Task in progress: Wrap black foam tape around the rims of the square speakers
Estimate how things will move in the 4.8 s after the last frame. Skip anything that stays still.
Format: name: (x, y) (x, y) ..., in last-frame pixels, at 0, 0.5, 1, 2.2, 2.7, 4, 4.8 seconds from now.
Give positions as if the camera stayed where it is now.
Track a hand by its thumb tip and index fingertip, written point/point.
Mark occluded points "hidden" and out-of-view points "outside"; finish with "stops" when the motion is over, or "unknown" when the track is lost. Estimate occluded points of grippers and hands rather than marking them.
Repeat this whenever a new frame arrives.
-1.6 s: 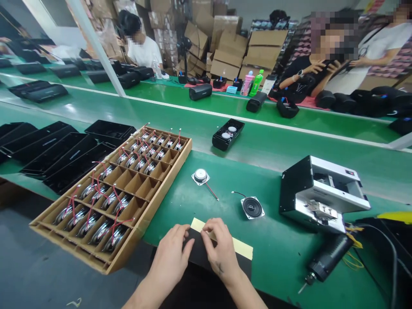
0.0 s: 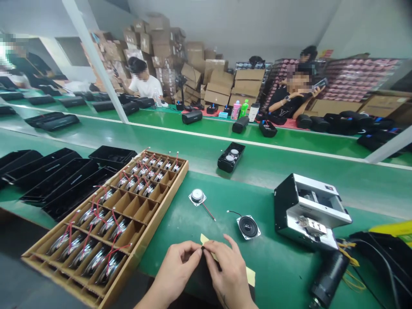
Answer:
square speaker with red wire: (248, 227) (248, 227) (248, 227) (252, 227) (245, 233) (247, 284) (260, 299)
black foam tape strip: (203, 248) hidden hidden (290, 266) (293, 268) (265, 272) (277, 281)

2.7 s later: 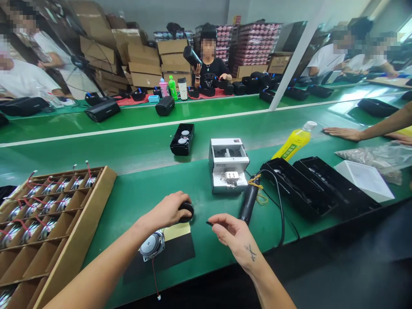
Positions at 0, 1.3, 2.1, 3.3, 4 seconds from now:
square speaker with red wire: (185, 211) (161, 264) (168, 272) (172, 275) (174, 272)
black foam tape strip: (210, 223) (185, 242) (190, 246) (192, 251) (193, 251)
left hand: (189, 213)/(190, 208) (181, 252)/(183, 265) (183, 250)/(183, 277) (184, 250)/(185, 262) (185, 250)/(184, 259)
right hand: (213, 224)/(209, 224) (186, 241)/(186, 249) (195, 242)/(200, 251) (200, 250)/(203, 260) (199, 250)/(201, 259)

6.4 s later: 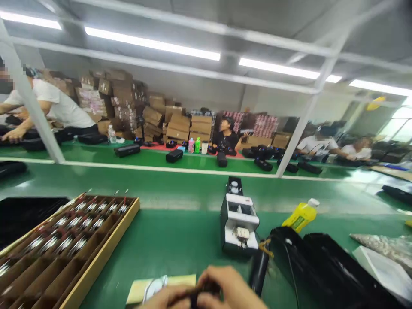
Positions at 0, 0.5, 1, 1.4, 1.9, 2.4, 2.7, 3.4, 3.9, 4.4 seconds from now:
black foam tape strip: (200, 293) (196, 288) (199, 289) (203, 289) (207, 293) (208, 296) (207, 297) hidden hidden (199, 277)
right hand: (198, 284)/(202, 280) (201, 284)/(203, 287) (205, 283)/(209, 290) (209, 282)/(215, 292) (216, 286)/(221, 298) (216, 293)/(220, 306) (216, 292)/(220, 307) (212, 299)/(219, 291) unknown

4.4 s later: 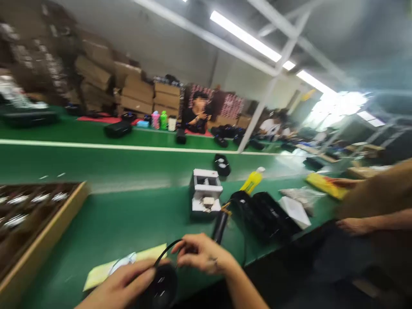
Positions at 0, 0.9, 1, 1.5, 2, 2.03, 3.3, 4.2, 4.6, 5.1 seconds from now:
square speaker with red wire: hidden (155, 286) (155, 289) (158, 289) (161, 289) (161, 289) (164, 286) (164, 290) (161, 295) (154, 300)
black foam tape strip: (166, 250) (160, 266) (162, 267) (163, 267) (165, 262) (166, 262) (168, 263) (169, 267) (171, 261) (164, 261)
right hand: (172, 263)/(173, 255) (170, 258)/(174, 258) (171, 257)/(176, 256) (172, 256)/(176, 258) (175, 251)/(178, 254) (175, 251)/(178, 254) (175, 257)/(179, 260) (175, 264)/(173, 253) (170, 272)/(175, 272) (174, 251)/(168, 257)

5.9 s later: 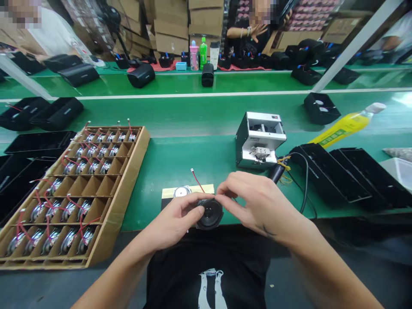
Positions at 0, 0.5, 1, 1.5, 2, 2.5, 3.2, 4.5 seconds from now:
square speaker with red wire: (209, 212) (212, 215) (214, 215) (216, 215) (217, 214) (218, 213) (220, 212) (221, 220)
black foam tape strip: (210, 200) (213, 199) (216, 200) (220, 200) (223, 200) (224, 200) (223, 198) (226, 204)
left hand: (207, 207)/(215, 196) (213, 208)/(214, 202) (213, 204)/(216, 203) (216, 203)/(218, 205) (219, 203)/(217, 205) (221, 204)/(221, 201) (221, 202)/(217, 204) (222, 207)/(230, 206)
right hand: (219, 196)/(222, 197) (221, 193)/(222, 196) (225, 196)/(227, 198) (228, 199)/(230, 201) (230, 199)/(232, 203) (234, 198)/(237, 204) (232, 196)/(233, 201) (231, 204)/(237, 210)

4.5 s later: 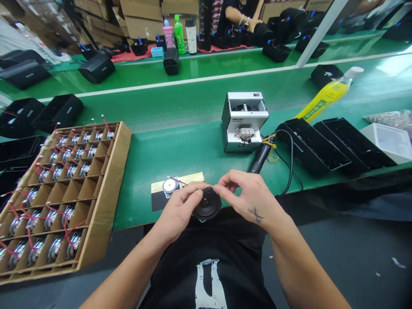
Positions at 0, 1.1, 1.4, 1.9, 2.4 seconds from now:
square speaker with red wire: (207, 203) (205, 209) (205, 209) (203, 217) (204, 219)
black foam tape strip: (210, 187) (208, 193) (209, 195) (214, 208) (218, 215)
left hand: (206, 190)/(215, 189) (207, 196)/(211, 196) (206, 195)/(208, 197) (209, 209)/(213, 210) (211, 220)/(215, 219)
right hand: (215, 187)/(222, 191) (214, 191)/(218, 197) (215, 193)/(219, 199) (221, 210)/(222, 214) (226, 217)/(225, 220)

